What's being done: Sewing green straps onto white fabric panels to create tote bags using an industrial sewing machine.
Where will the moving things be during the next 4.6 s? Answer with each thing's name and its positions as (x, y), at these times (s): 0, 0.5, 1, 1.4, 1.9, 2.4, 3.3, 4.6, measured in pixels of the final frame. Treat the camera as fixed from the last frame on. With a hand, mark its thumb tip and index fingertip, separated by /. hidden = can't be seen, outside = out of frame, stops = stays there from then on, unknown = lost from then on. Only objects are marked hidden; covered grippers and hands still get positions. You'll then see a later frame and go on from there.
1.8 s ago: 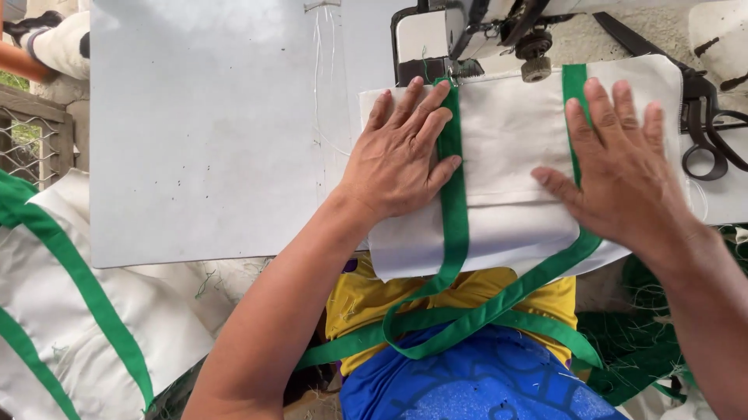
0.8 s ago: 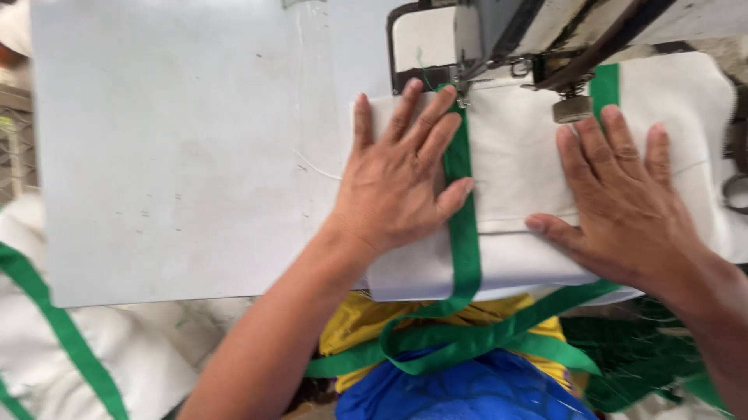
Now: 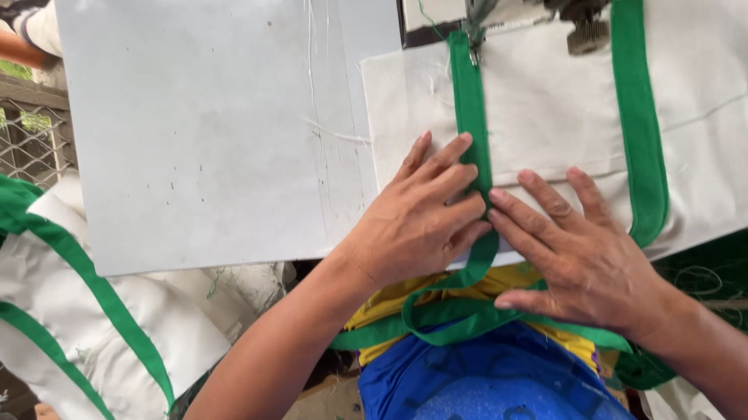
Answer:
white fabric panel with green strap: (552, 140) (561, 126) (552, 85) (555, 53) (564, 72) (555, 87) (516, 108) (532, 108)
large black scissors: outside outside outside outside outside outside outside (731, 225)
left hand: (486, 215)/(470, 214) (476, 150)/(468, 123) (462, 116)/(468, 96) (489, 166)/(485, 122) (470, 223)/(469, 203) (468, 236)/(467, 159) (479, 239)/(469, 244) (456, 224)/(454, 232)
right hand: (493, 305)/(490, 207) (486, 214)/(481, 118) (488, 166)/(475, 91) (510, 194)/(498, 132) (512, 261)/(492, 220) (496, 241)/(495, 208) outside (725, 241)/(712, 224)

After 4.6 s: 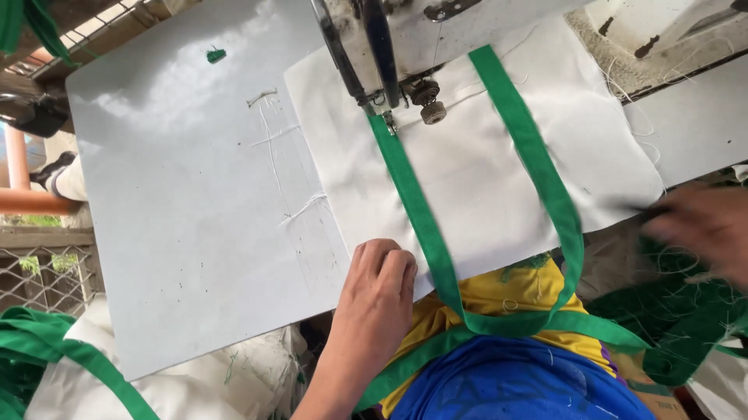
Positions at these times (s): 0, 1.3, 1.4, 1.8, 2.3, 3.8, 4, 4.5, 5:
white fabric panel with green strap: (467, 157) (468, 161) (468, 161) (473, 149) (481, 147) (452, 132) (432, 112) (429, 103) (431, 105)
large black scissors: (649, 211) (655, 78) (647, 81) (668, 74) stops
right hand: (647, 226)/(635, 214) (654, 92)/(667, 54) (645, 110)/(660, 61) (467, 301)/(441, 288) (474, 315)/(446, 296) (428, 208)/(409, 193) (424, 193)/(402, 176) stops

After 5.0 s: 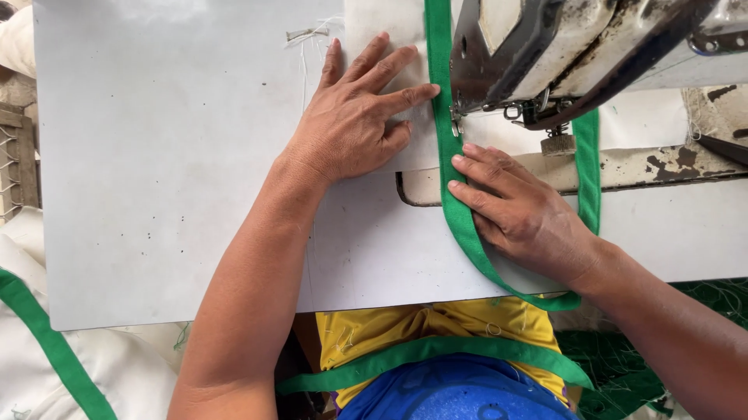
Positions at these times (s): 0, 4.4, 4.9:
white fabric panel with green strap: (479, 99) (300, 117) (269, 111)
left hand: (399, 121)/(435, 89) (413, 135)/(424, 79) (397, 123)/(401, 65)

